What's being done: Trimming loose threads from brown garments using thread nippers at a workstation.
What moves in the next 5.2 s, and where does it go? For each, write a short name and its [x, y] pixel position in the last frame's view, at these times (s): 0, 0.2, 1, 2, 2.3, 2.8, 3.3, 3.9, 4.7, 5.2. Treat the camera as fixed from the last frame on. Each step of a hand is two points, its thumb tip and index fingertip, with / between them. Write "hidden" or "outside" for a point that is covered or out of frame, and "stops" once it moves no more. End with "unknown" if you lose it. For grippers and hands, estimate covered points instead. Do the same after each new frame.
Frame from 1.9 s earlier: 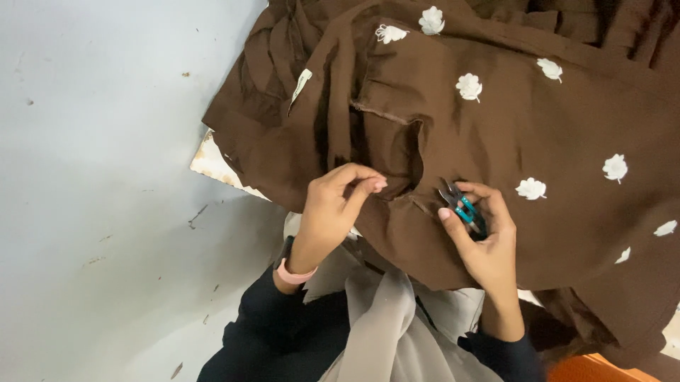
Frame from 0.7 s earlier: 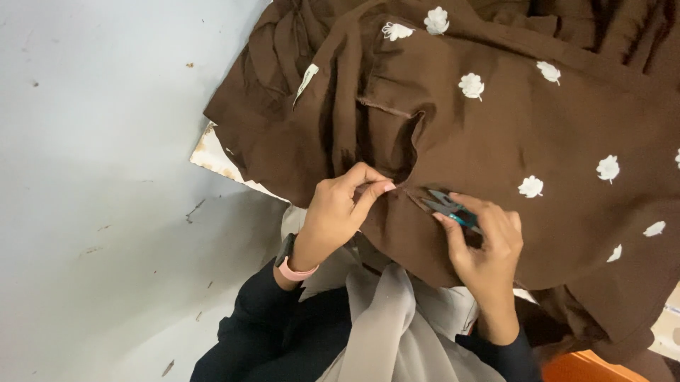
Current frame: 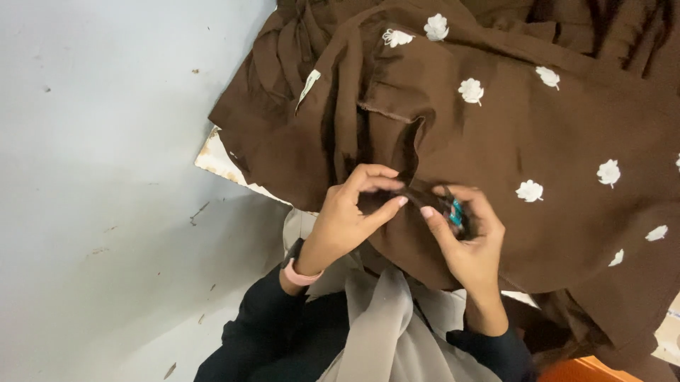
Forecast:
teal-handled thread nippers: [455, 212] [446, 216] [451, 229] [448, 235] [465, 255] [462, 261] [461, 243] [455, 251] [450, 248] [532, 227]
brown garment with white flowers and neck label: [478, 162] [481, 165] [483, 171] [484, 174] [488, 180] [487, 185] [487, 187] [482, 185] [480, 184] [488, 174]
left hand: [401, 202]/[393, 178] [407, 198]/[401, 170] [409, 205]/[391, 162] [415, 215]/[403, 175] [427, 234]/[408, 185] [428, 238]/[403, 185] [421, 236]/[399, 184] [414, 227]/[392, 183] [417, 230]/[399, 191] [398, 236]/[394, 223]
right hand: [423, 208]/[436, 193] [413, 206]/[419, 197] [420, 211]/[424, 208] [425, 216]/[424, 216] [430, 246]/[435, 245] [428, 248]/[432, 247] [451, 245]/[464, 234] [442, 253]/[451, 238] [436, 252]/[447, 238] [513, 202]/[516, 216]

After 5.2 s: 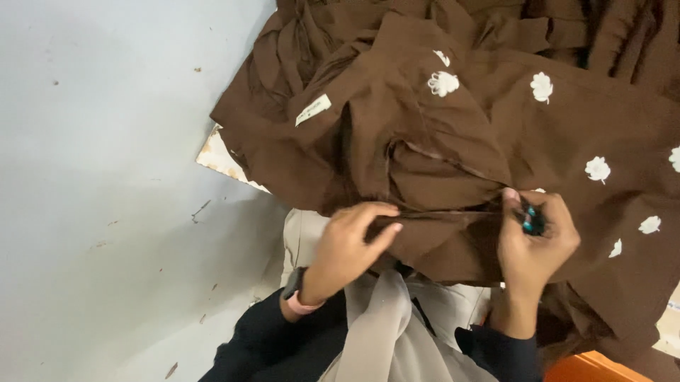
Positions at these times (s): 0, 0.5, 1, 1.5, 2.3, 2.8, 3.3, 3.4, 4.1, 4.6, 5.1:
teal-handled thread nippers: [528, 218] [534, 223] [580, 224] [560, 211] [454, 226] [402, 209] [452, 220] [453, 246] [448, 257] [449, 205] [439, 202]
brown garment with white flowers and neck label: [483, 164] [483, 168] [490, 170] [489, 168] [486, 164] [485, 164] [485, 168] [487, 168] [503, 175] [498, 176] [494, 174]
left hand: [396, 228]/[392, 215] [364, 194]/[356, 188] [386, 176]/[375, 175] [339, 170]/[340, 167] [377, 205]/[378, 197] [349, 186]/[367, 187] [374, 203]/[369, 208] [372, 201]/[361, 208] [441, 199]/[429, 195] [424, 183]/[418, 181] [421, 178]/[415, 185]
right hand: [509, 193]/[512, 206] [521, 199]/[523, 209] [569, 199]/[569, 211] [554, 199]/[555, 207] [425, 221]/[445, 203] [383, 206]/[424, 208] [412, 223]/[454, 200] [419, 248]/[444, 219] [423, 279]/[435, 239] [437, 198]/[472, 211] [427, 193]/[462, 211]

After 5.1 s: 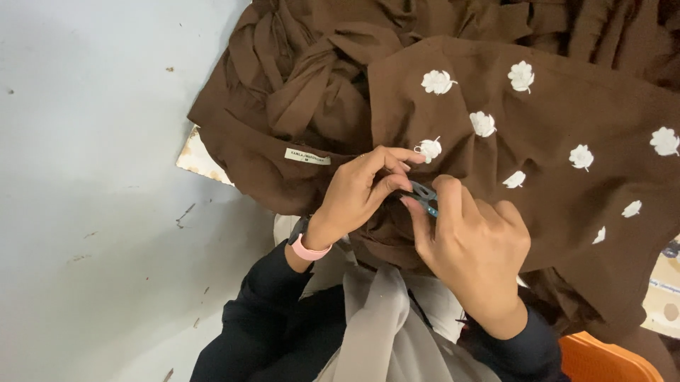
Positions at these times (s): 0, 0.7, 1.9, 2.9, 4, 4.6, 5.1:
teal-handled thread nippers: [424, 197] [451, 236] [487, 271] [484, 283] [469, 228] [520, 140] [511, 158]
left hand: [405, 173]/[399, 181] [406, 207]/[423, 212] [411, 208]/[413, 195] [423, 231]/[414, 246] [411, 221]/[419, 213] [382, 184]/[381, 158] [422, 184]/[414, 142]
right hand: [412, 189]/[448, 205] [482, 213]/[462, 213] [454, 247]/[458, 248] [461, 260]/[457, 255] [461, 228]/[465, 205] [509, 128]/[508, 132] [497, 141]/[498, 146]

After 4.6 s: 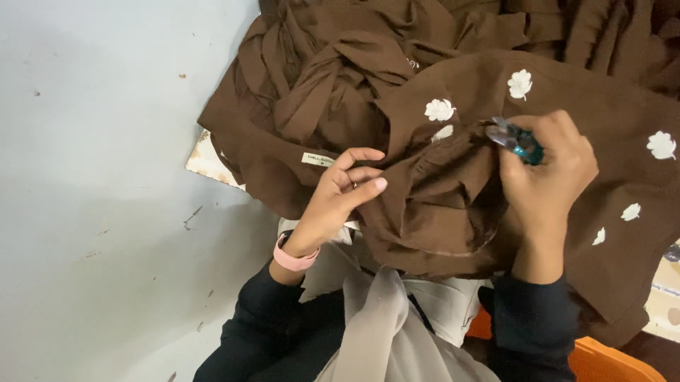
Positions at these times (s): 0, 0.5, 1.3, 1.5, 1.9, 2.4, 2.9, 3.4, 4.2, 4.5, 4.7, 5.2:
teal-handled thread nippers: [516, 141] [509, 158] [559, 258] [541, 239] [601, 261] [510, 238] [484, 203] [466, 204] [466, 233] [535, 244] [496, 202] [481, 201]
brown garment with white flowers and neck label: [478, 175] [479, 176] [495, 178] stops
left hand: [383, 184]/[383, 159] [422, 183]/[414, 143] [436, 194]/[432, 137] [435, 194]/[431, 136] [421, 183]/[417, 127] [427, 190]/[411, 125] [420, 185]/[406, 123] [426, 198]/[411, 128] [441, 210]/[418, 126] [433, 195]/[412, 121] [431, 196]/[408, 120] [434, 204]/[409, 123]
right hand: [506, 129]/[505, 134] [495, 143]/[495, 147] [521, 228]/[520, 232] [500, 210]/[523, 206] [556, 235]/[543, 233] [495, 219]/[483, 222] [473, 199]/[488, 192] [470, 200]/[479, 196] [493, 205]/[467, 199] [509, 212]/[509, 214] [484, 199]/[506, 190] [480, 197]/[492, 190]

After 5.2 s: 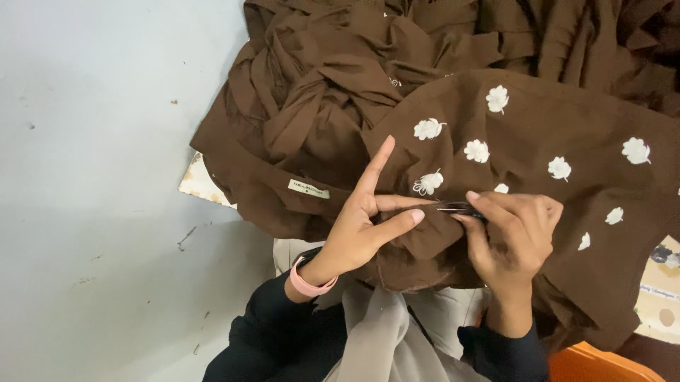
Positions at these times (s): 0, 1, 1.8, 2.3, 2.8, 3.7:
teal-handled thread nippers: [462, 209] [460, 217] [495, 236] [549, 227] [650, 218] [491, 228]
brown garment with white flowers and neck label: [473, 190] [472, 193] [476, 198] [483, 190] [510, 190] [509, 189]
left hand: [416, 213]/[389, 137] [417, 216]/[389, 142] [412, 227]/[393, 183] [366, 197]/[355, 197] [403, 219]/[396, 206] [422, 231]/[387, 228]
right hand: [462, 206]/[472, 198] [463, 216]/[466, 210] [474, 219]/[468, 214] [544, 217]/[532, 206] [635, 212]/[651, 187] [467, 208]/[457, 212]

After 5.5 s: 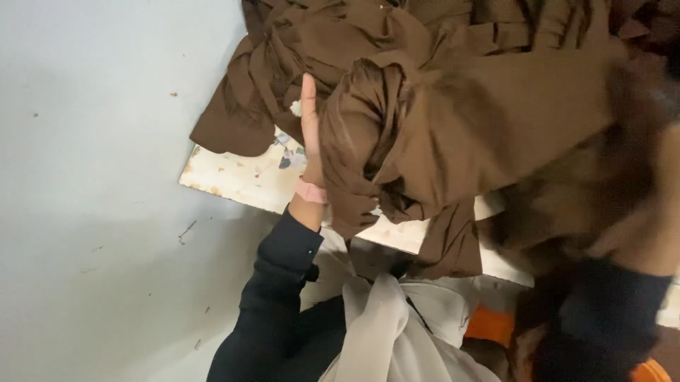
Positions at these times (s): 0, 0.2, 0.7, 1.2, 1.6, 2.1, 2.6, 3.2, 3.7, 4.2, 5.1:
teal-handled thread nippers: hidden [529, 167] [472, 193] [470, 202] [461, 202] [423, 170] [417, 177] [494, 183] [485, 201] [505, 250] [439, 197]
brown garment with white flowers and neck label: [483, 154] [489, 168] [483, 160] [480, 160] [479, 154] [469, 152] [464, 154] [483, 159] [490, 159] [486, 163] [481, 165]
left hand: [307, 77]/[365, 58] [313, 77]/[365, 61] [336, 123]/[343, 113] [399, 185]/[399, 167] [390, 165]/[391, 163] [378, 162]/[381, 164] [375, 187]/[372, 161] [391, 181]/[387, 133] [400, 188]/[393, 129] [403, 179]/[388, 119] [403, 182]/[412, 182]
right hand: [623, 127]/[633, 117] [491, 137]/[505, 151] [432, 182]/[449, 203] [434, 196]/[452, 213] [429, 208]/[443, 202] [396, 171]/[441, 165] [380, 198]/[413, 153] [461, 174]/[466, 182] [452, 180]/[459, 168] [481, 222]/[472, 224] [437, 202]/[452, 188]

